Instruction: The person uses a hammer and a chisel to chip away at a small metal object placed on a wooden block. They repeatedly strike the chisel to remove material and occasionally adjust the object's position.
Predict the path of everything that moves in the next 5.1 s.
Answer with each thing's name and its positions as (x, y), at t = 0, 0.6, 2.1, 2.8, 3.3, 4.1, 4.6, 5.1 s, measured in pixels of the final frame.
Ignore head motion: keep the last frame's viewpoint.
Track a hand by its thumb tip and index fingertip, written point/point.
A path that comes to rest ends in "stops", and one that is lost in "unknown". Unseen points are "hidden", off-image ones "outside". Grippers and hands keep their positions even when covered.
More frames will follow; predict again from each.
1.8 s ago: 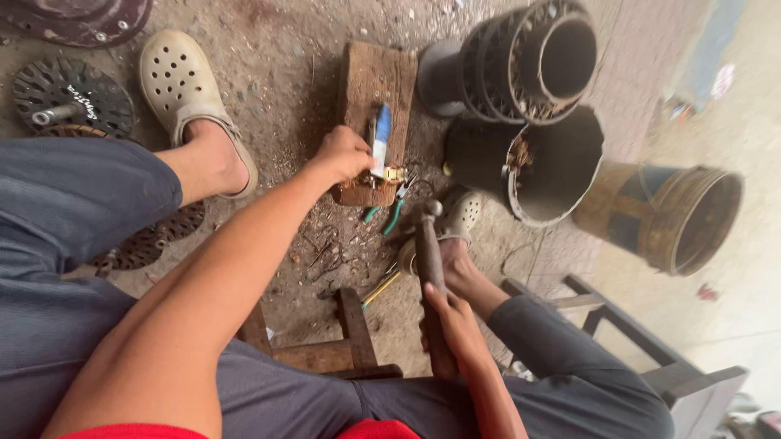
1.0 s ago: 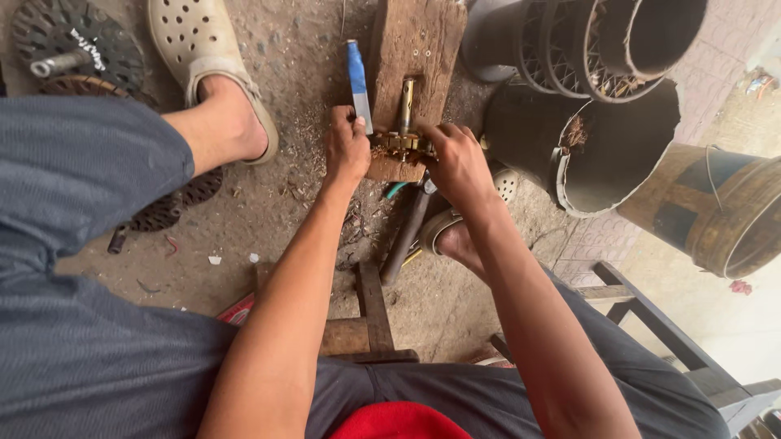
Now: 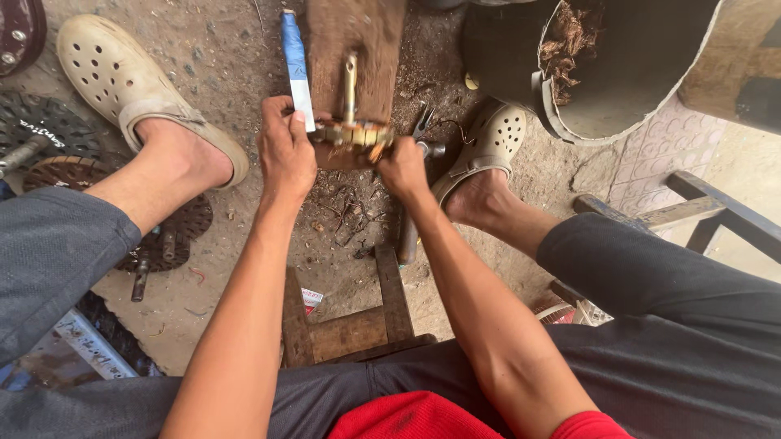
ball-peen hammer with wooden handle: (410, 210) (410, 210) (410, 210) (410, 210) (410, 210) (410, 210) (410, 210) (404, 172)
chisel with blue handle: (297, 69) (298, 68) (431, 228) (397, 196) (381, 178) (374, 164) (370, 156) (366, 157)
motor stator with copper windings and shaft: (350, 134) (353, 139) (371, 171) (365, 149) (372, 147) (357, 133) (358, 124) (387, 129)
left hand: (296, 111)/(297, 102) (299, 108)/(297, 97) (386, 218)/(404, 202) (333, 180)/(309, 122) (348, 174)/(335, 121) (371, 179)/(380, 139) (357, 155)/(375, 138) (378, 145)/(387, 116)
right hand: (380, 155)/(384, 153) (396, 166)/(397, 120) (428, 241)/(432, 217) (399, 207)/(403, 181) (389, 186)/(388, 187) (376, 166)/(387, 154) (375, 189)/(385, 140) (393, 193)/(415, 182)

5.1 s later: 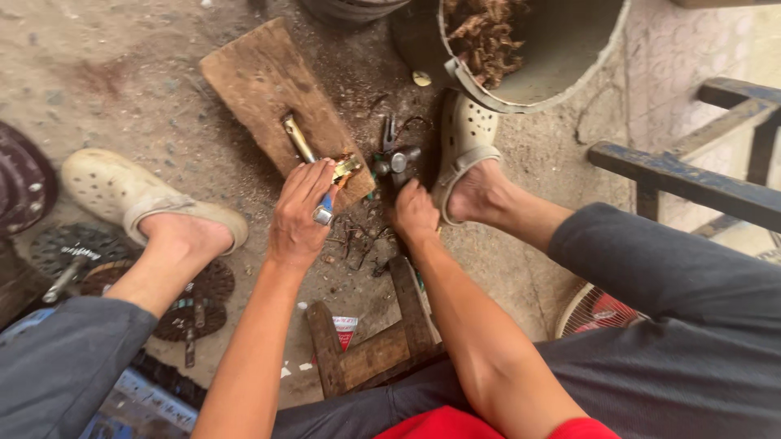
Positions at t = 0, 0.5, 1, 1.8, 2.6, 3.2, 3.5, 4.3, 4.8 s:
ball-peen hammer with wooden handle: (402, 178) (442, 189) (405, 265) (380, 278) (490, 274) (498, 280) (499, 284) (371, 277) (393, 262)
chisel with blue handle: (327, 202) (333, 195) (342, 197) hidden (359, 174) (285, 207) (303, 211) (321, 196) (331, 188)
motor stator with copper windings and shaft: (337, 171) (334, 173) (324, 177) (332, 196) (316, 166) (328, 202) (328, 202) (316, 187) (317, 178)
left hand: (336, 186)/(333, 159) (330, 197)/(334, 164) (339, 200)/(338, 171) (350, 208)/(345, 180) (342, 185)/(350, 173) (304, 202)/(287, 209) (317, 201)/(300, 208) (330, 193)/(312, 166) (327, 197)/(315, 169)
right hand: (397, 202)/(416, 183) (419, 215)/(439, 195) (404, 355)/(424, 320) (405, 359)/(422, 319) (470, 341)/(473, 329) (483, 347)/(484, 336) (484, 346)/(486, 333) (395, 346)/(414, 308) (394, 346)/(418, 311)

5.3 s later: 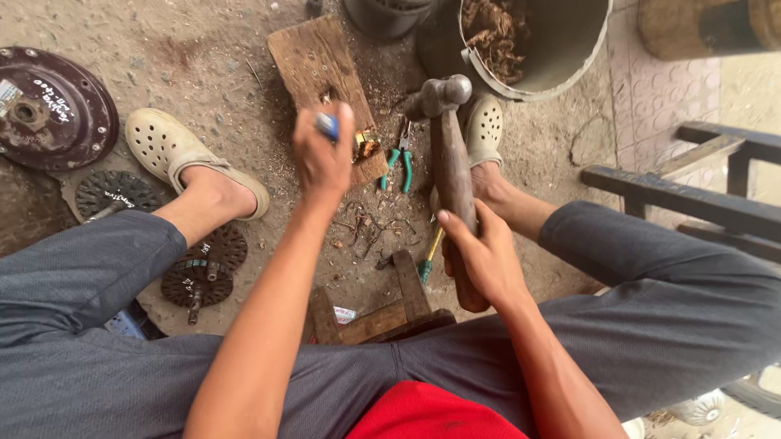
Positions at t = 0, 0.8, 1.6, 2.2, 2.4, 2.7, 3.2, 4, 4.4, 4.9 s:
ball-peen hammer with wooden handle: (453, 180) (417, 211) (416, 215) (423, 210) (396, 214) (417, 191) (436, 168) (395, 203) (430, 168) (452, 197)
chisel with blue handle: (330, 128) (340, 191) (329, 165) (350, 164) (348, 158) (344, 149) (354, 145) (361, 176) (364, 155) (327, 141)
motor stator with copper windings and shaft: (359, 144) (359, 144) (359, 144) (345, 146) (355, 148) (353, 139) (355, 131) (353, 163) (366, 147) (352, 152)
left hand: (345, 113)/(340, 113) (353, 189)/(351, 178) (342, 159)/(334, 145) (359, 157)/(343, 128) (362, 154)/(355, 145) (359, 145)/(344, 125) (362, 156)/(348, 136) (371, 156)/(360, 136) (374, 154)/(365, 136) (346, 122)/(332, 126)
right hand: (445, 219)/(448, 219) (422, 238)/(437, 233) (422, 237)/(437, 232) (434, 268)/(443, 214) (428, 272)/(440, 227) (436, 257)/(449, 229) (427, 258)/(446, 226) (410, 240)/(423, 195) (437, 232)/(449, 211) (448, 233)/(455, 233)

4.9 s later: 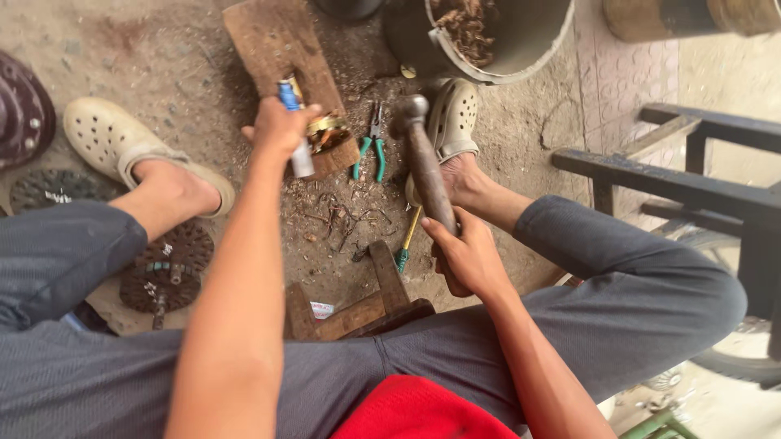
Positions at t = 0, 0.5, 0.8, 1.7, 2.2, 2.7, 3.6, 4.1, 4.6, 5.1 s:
ball-peen hammer with wooden handle: (428, 185) (418, 163) (400, 168) (360, 182) stops
chisel with blue handle: (294, 126) (220, 107) (253, 150) (400, 224) (417, 242) (409, 224) (415, 236) (347, 175) (349, 172) (335, 162)
left hand: (315, 106)/(300, 110) (238, 84)/(242, 111) (271, 153)/(255, 174) (330, 211)/(317, 197) (285, 163)/(271, 121) (293, 149)/(299, 134) (324, 150)/(308, 123) (314, 148)/(316, 123) (314, 143)/(315, 122) (310, 137)/(315, 121)
right hand: (426, 222)/(432, 222) (413, 189)/(427, 192) (401, 200)/(422, 183) (398, 223)/(406, 205) (425, 243)/(434, 246) (416, 230)/(426, 234) (426, 236)/(428, 238) (363, 190)/(357, 184) (364, 189)/(362, 178) (352, 188)/(338, 170)

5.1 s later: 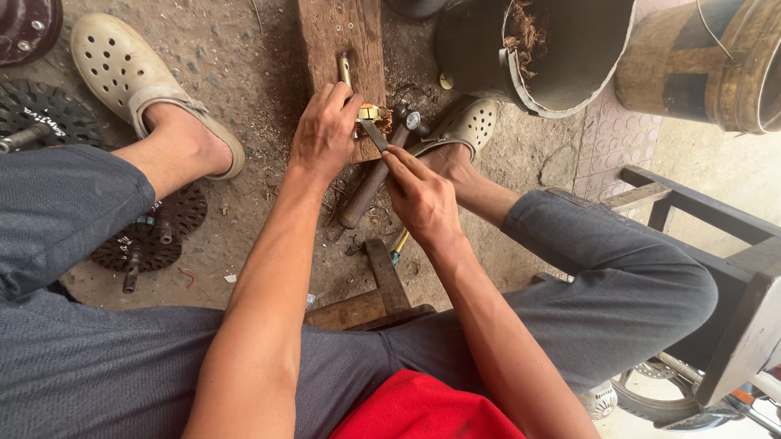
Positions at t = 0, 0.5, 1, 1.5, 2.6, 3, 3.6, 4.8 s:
ball-peen hammer with wooden handle: (376, 174) (376, 174) (376, 174) (376, 174) (385, 165) (402, 156) (458, 181) (438, 180)
chisel with blue handle: (381, 144) (374, 141) (371, 138) (357, 110) (362, 130) (354, 131) (367, 120) (369, 133)
motor stator with copper windings and shaft: (365, 115) (365, 116) (364, 117) (360, 116) (383, 100) (372, 104) (372, 117) (362, 113)
left hand: (345, 110)/(356, 95) (347, 113)/(355, 95) (352, 114)/(356, 96) (356, 128)/(369, 104) (346, 110)/(378, 92) (340, 112)/(370, 97) (364, 120)/(361, 106) (351, 127)/(368, 117)
right hand: (390, 175)/(383, 153) (385, 176)/(376, 153) (385, 166)/(372, 146) (385, 104)/(374, 100) (356, 188)/(357, 203) (388, 170)/(393, 194) (437, 264)/(451, 243) (451, 242)/(472, 230)

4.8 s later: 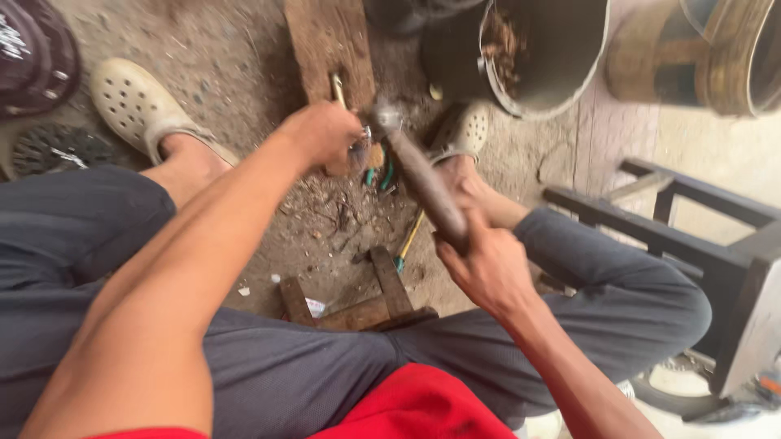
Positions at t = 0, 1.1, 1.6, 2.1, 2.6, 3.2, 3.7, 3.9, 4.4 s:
ball-peen hammer with wooden handle: (425, 183) (505, 180) (413, 200) (454, 176) (407, 198) (401, 206) (513, 234) (509, 240) (498, 231)
chisel with blue handle: (360, 144) (362, 125) (361, 124) (361, 124) (352, 155) (350, 133) (347, 112) (346, 91) (330, 52)
motor stator with copper windings and shaft: (350, 126) (360, 117) (343, 130) (359, 111) (346, 140) (360, 134) (361, 116) (355, 124) (355, 124)
left hand: (342, 141)/(357, 129) (345, 136)/(359, 119) (345, 131)/(357, 114) (345, 142)/(352, 128) (349, 138)/(357, 128) (356, 145)/(357, 130) (365, 130)/(360, 102) (359, 112)/(345, 100) (348, 72)/(331, 65)
right hand: (445, 241)/(464, 227) (464, 256)/(480, 233) (442, 255)/(462, 225) (449, 260)/(470, 239) (434, 258)/(456, 239) (430, 262)/(449, 240) (492, 285)/(494, 293) (491, 284)/(491, 294) (482, 275)/(486, 285)

